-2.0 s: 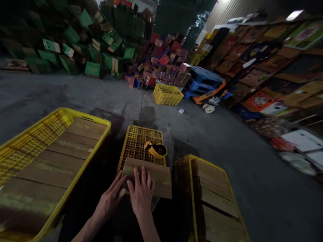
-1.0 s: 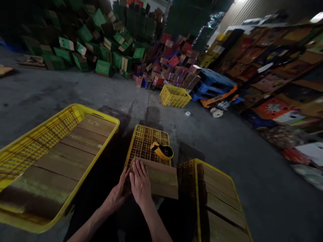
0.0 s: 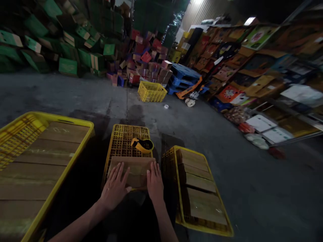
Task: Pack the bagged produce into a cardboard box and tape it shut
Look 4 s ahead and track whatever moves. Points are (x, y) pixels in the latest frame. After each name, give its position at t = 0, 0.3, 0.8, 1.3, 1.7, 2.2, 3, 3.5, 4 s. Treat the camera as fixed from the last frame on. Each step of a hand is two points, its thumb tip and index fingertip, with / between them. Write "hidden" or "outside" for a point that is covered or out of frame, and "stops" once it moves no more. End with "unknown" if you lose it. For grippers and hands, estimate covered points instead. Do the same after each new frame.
left hand: (129, 183)/(130, 167) (144, 188)/(146, 167) (141, 190)/(142, 169) (124, 191)/(120, 170) (114, 191)/(120, 173) (115, 190)/(118, 174) (142, 190)/(144, 170) (146, 190)/(152, 170) (137, 187)/(143, 170)
right hand: (147, 172)/(151, 162) (151, 170)/(155, 162) (153, 170)/(156, 162) (153, 171)/(157, 162) (123, 186)/(124, 174) (139, 187)/(139, 176) (155, 170)/(154, 164) (158, 175)/(153, 173) (144, 169)/(149, 160)

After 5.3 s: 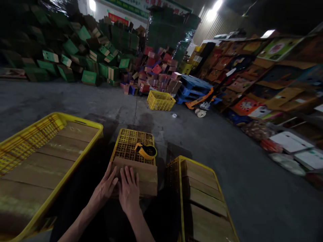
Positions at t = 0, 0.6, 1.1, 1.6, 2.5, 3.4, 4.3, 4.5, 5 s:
taped brown cardboard box: (135, 177) (133, 178) (125, 170) (139, 179) stops
left hand: (116, 179)/(117, 166) (114, 178)/(110, 165) (131, 183)/(132, 161) (149, 201)/(158, 183) (137, 184)/(139, 163) (144, 196)/(141, 163) (132, 192)/(132, 170) (130, 191)/(133, 173) (126, 185)/(132, 173)
right hand: (120, 183)/(122, 169) (151, 181)/(157, 173) unknown

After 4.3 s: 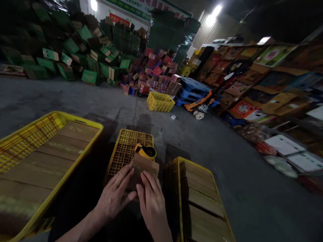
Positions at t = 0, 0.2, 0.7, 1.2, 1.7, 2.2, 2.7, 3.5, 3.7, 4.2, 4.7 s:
taped brown cardboard box: (141, 176) (140, 177) (141, 178) (141, 177) (144, 178) (142, 178) (142, 177) (142, 177) (142, 176) (143, 176) (149, 182)
left hand: (134, 192)/(134, 170) (132, 192)/(135, 173) (128, 186)/(133, 173) (139, 185)/(144, 171) (142, 188)/(150, 172) (144, 193)/(149, 172) (147, 200)/(149, 173) (146, 202)/(149, 183) (143, 198)/(146, 185) (134, 188)/(138, 167) (128, 176)/(126, 172)
right hand: (138, 187)/(138, 173) (135, 177)/(131, 166) (134, 191)/(134, 176) (145, 183)/(145, 170) (151, 200)/(149, 184) (159, 182)/(154, 170) (163, 198)/(155, 186) (154, 174)/(151, 167) (149, 176)/(147, 166) (151, 176)/(150, 168) (169, 184)/(168, 176)

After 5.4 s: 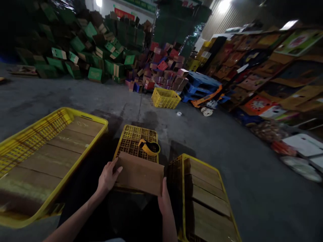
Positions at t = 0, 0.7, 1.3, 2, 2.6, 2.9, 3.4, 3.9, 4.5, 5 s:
left hand: (120, 167)/(119, 157) (132, 178)/(133, 165) (133, 181)/(137, 169) (122, 174)/(125, 164) (125, 174)/(128, 165) (130, 169)/(134, 160) (128, 183)/(132, 170) (127, 174)/(129, 163) (135, 179)/(140, 170) (134, 173)/(140, 166)
right hand: (160, 181)/(158, 175) (143, 183)/(151, 172) (143, 185)/(147, 174) (126, 180)/(128, 168) (131, 172)/(134, 161) (134, 173)/(134, 162) (133, 175)/(133, 164) (150, 184)/(151, 175) (148, 178)/(148, 171) (137, 176)/(138, 166)

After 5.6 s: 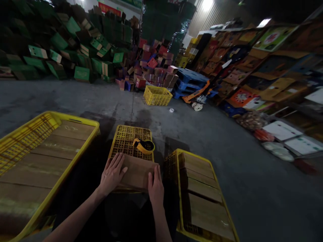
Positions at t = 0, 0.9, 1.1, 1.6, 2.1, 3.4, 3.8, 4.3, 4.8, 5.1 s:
taped brown cardboard box: (136, 173) (133, 171) (134, 171) (136, 171) (136, 170) (135, 171) (135, 172) (136, 172) (135, 172) (127, 168)
left hand: (125, 167)/(126, 155) (151, 182)/(155, 172) (150, 182)/(154, 171) (124, 178)/(125, 165) (126, 166)/(125, 154) (129, 170)/(133, 161) (130, 172)/(132, 159) (120, 172)/(116, 157) (115, 165)/(115, 160) (119, 167)/(116, 152)
right hand: (150, 174)/(157, 165) (154, 175)/(157, 167) (153, 176)/(157, 168) (153, 175)/(158, 167) (154, 174)/(158, 167) (137, 171)/(138, 162) (147, 174)/(155, 164) (153, 174)/(160, 168) (158, 173)/(155, 170) unknown

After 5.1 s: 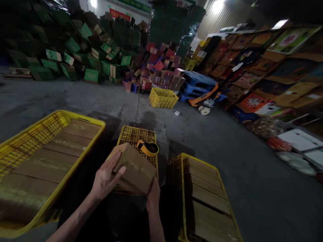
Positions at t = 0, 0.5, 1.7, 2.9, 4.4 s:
taped brown cardboard box: (131, 169) (131, 169) (150, 174) (153, 176) (153, 178)
left hand: (123, 168)/(120, 153) (140, 175)/(140, 158) (145, 188)/(148, 165) (147, 181)/(153, 168) (144, 192)/(146, 182)

